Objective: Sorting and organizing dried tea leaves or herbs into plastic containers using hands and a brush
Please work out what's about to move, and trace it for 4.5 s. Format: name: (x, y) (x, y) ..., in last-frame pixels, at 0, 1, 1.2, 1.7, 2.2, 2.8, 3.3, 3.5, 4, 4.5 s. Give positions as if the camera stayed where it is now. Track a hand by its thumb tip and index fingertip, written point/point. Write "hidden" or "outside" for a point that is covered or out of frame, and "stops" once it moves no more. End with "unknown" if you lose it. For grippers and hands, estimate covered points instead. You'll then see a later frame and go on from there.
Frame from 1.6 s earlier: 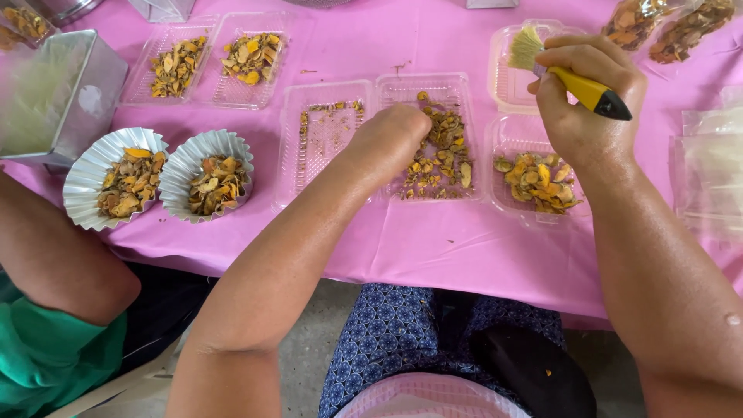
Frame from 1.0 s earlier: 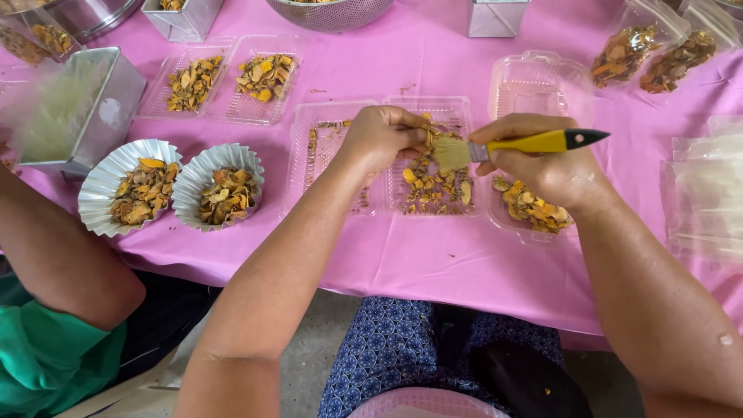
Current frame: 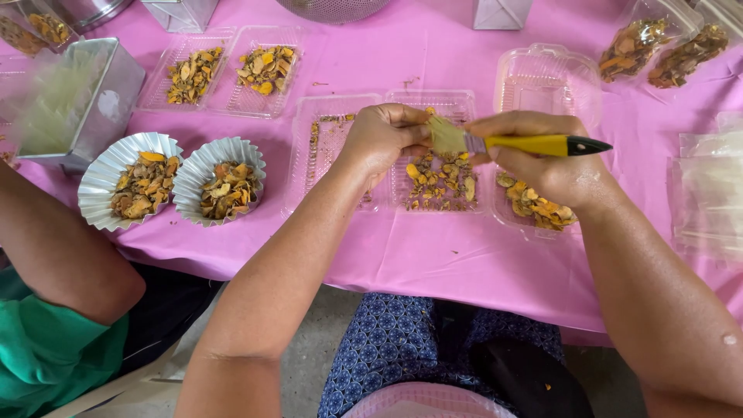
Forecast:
yellow-handled paintbrush: (519, 143) (532, 138) (529, 141) (561, 114) (612, 85) (615, 84) (601, 88) (597, 91) (553, 112) (517, 145)
long orange dried slice: hidden hidden hidden hidden hidden hidden hidden hidden (440, 141) (433, 113)
left hand: (432, 131)/(432, 121) (426, 126)/(411, 63) (431, 126)/(414, 51) (427, 124)/(419, 73) (497, 164)/(508, 163) (455, 175)/(446, 182) (460, 196)/(454, 196) (449, 192)/(452, 196) (432, 144)/(438, 153) (431, 121)/(435, 123)
right hand: (497, 148)/(479, 130) (503, 142)/(484, 129) (503, 142)/(490, 133) (527, 124)/(513, 109) (579, 83)/(570, 66) (584, 80)/(574, 62) (574, 86)/(564, 69) (569, 88)/(558, 72) (523, 114)/(513, 94) (496, 141)/(476, 130)

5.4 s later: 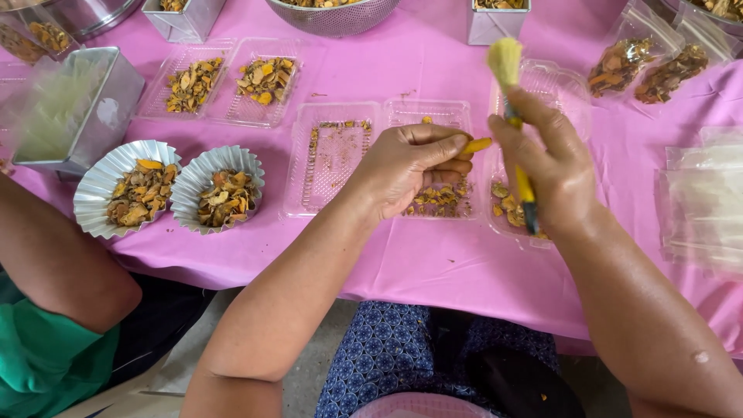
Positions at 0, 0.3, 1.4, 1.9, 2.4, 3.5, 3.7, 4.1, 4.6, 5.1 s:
yellow-handled paintbrush: (517, 139) (500, 178) outside hidden hidden (570, 74) (532, 100) (522, 108) (557, 94) (557, 88)
long orange dried slice: (476, 145) (484, 160) (515, 215) stops
left hand: (460, 142)/(467, 139) (427, 123)/(432, 119) (493, 173)/(486, 82) (403, 66)/outside (434, 136)/(429, 145) (438, 114)/(449, 112) (433, 120)/(442, 114) (435, 118)/(438, 113) (436, 120)/(439, 113) (440, 121)/(450, 110)
right hand: (505, 135)/(496, 130) (486, 165)/(471, 156) (713, 81)/(729, 120) unknown

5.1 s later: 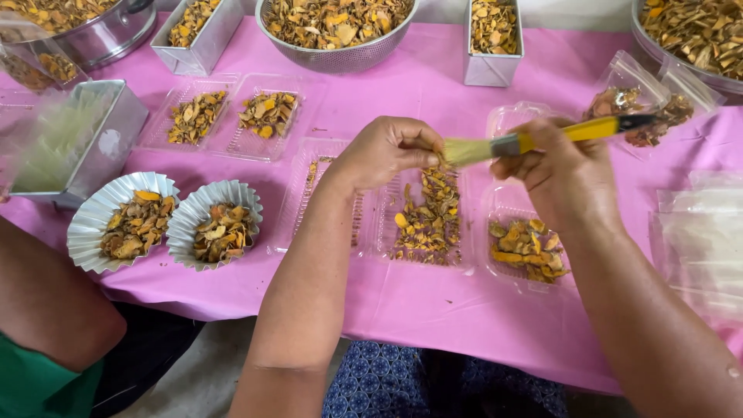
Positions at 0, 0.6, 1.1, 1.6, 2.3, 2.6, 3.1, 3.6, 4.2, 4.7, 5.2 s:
yellow-handled paintbrush: (548, 136) (549, 134) (532, 145) (530, 139) (586, 121) (585, 121) (573, 126) (576, 128) (578, 125) (570, 129) (527, 152)
clear rectangular clamshell container: (374, 203) (374, 203) (374, 203) (374, 203) (374, 203) (374, 203) (389, 206) (387, 194) (391, 200) stops
oval yellow-brown dried slice: (442, 158) (433, 149) (432, 146) (433, 146) hidden hidden hidden hidden hidden hidden hidden
left hand: (436, 161)/(445, 152) (428, 150)/(434, 137) (428, 151)/(435, 137) (429, 154)/(434, 140) (528, 243)/(524, 238) (491, 215)/(530, 217) (401, 216)/(418, 214) (379, 193)/(412, 169) (444, 224)/(444, 221) (431, 182)/(448, 197) (438, 155)/(440, 136)
right hand: (531, 121)/(537, 136) (531, 118)/(528, 132) (516, 128)/(514, 141) (513, 132)/(502, 149) (560, 105)/(565, 118) (554, 108)/(556, 121) (538, 117)/(538, 128) (538, 117)/(533, 129) (546, 114)/(544, 125) (533, 120)/(530, 130) (499, 145)/(500, 153)

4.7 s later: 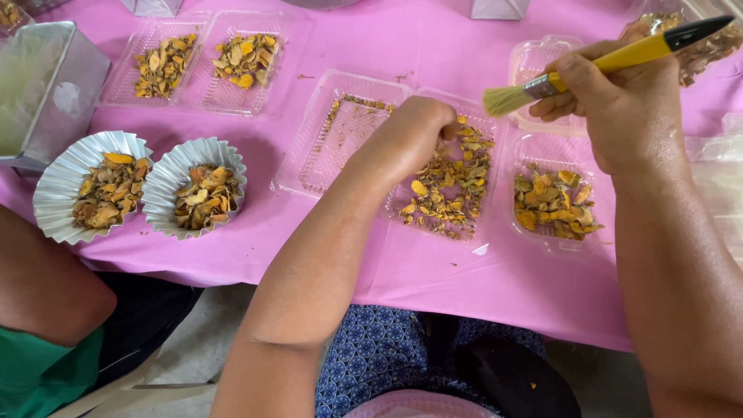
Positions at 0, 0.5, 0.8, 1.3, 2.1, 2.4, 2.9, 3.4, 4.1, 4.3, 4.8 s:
yellow-handled paintbrush: (601, 65) (548, 95) (592, 72) (553, 98) (617, 62) (641, 47) (593, 57) (622, 53) (561, 98) (590, 76) (575, 89)
small yellow dried slice: hidden (440, 108) (453, 104) (449, 110) (462, 107) (532, 161) hidden hidden hidden hidden hidden
left hand: (435, 136)/(453, 153) (442, 104)/(445, 82) (451, 103)/(450, 73) (448, 114)/(455, 44) (456, 103)/(461, 39) (522, 144)/(564, 113) (440, 157)/(465, 161) (412, 159)/(431, 160) (447, 133)/(453, 130) (453, 134)/(454, 132) (453, 130)/(461, 119)
right hand: (557, 57)/(552, 69) (515, 88)/(516, 98) (543, 63)/(537, 65) (520, 93)/(518, 95) (566, 54)/(568, 65) (608, 31)/(609, 47) (609, 37)/(609, 53) (596, 38)/(595, 51) (524, 94)/(519, 102) (537, 75)/(539, 75) (536, 82)/(534, 91)

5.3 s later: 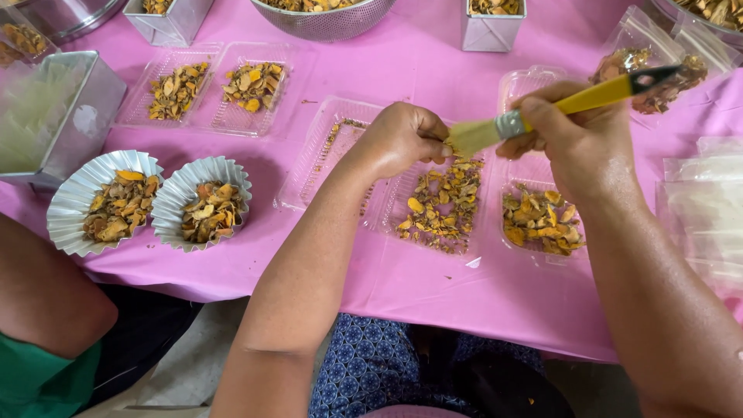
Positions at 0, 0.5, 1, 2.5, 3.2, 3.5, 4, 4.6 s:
yellow-handled paintbrush: (562, 109) (549, 116) (611, 84) (602, 86) (543, 118) (546, 132) (548, 119) (549, 119)
thin brown dried slice: hidden hidden hidden hidden (438, 138) (435, 133) (447, 118) (448, 137)
left hand: (445, 156)/(452, 144) (445, 154)/(453, 148) (451, 149)/(451, 149) (435, 179)/(438, 164) (432, 152)/(454, 96) (426, 146)/(448, 100) (435, 142)/(445, 102) (437, 149)/(457, 101)
right hand: (524, 104)/(522, 111) (517, 109)/(515, 117) (564, 77)/(564, 86) (573, 75)/(572, 82) (508, 117)/(504, 112) (500, 137)/(493, 122) (510, 122)/(506, 116) (513, 115)/(506, 110)

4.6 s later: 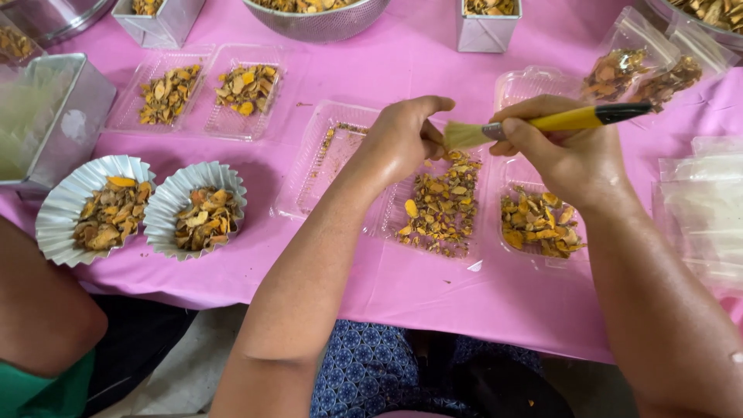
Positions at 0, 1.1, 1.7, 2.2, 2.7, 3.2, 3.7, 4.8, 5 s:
yellow-handled paintbrush: (546, 123) (639, 71) (622, 78) (610, 83) (614, 79) (610, 83) (567, 112) (572, 121) (532, 137)
thin brown dried slice: (445, 142) (525, 189) hidden hidden hidden hidden hidden hidden hidden
left hand: (433, 153)/(453, 105) (532, 172)/(533, 181) (415, 191)/(429, 182) (398, 207)/(413, 214) (430, 212)/(431, 202) (407, 187)/(423, 188) (447, 156)/(447, 147) stops
right hand: (509, 119)/(502, 114) (598, 60)/(593, 65) (589, 67)/(587, 68) (572, 72)/(567, 76) (575, 71)/(569, 75) (568, 74)/(563, 78) (525, 105)/(517, 102) (525, 114)/(511, 112) (505, 130)/(497, 131)

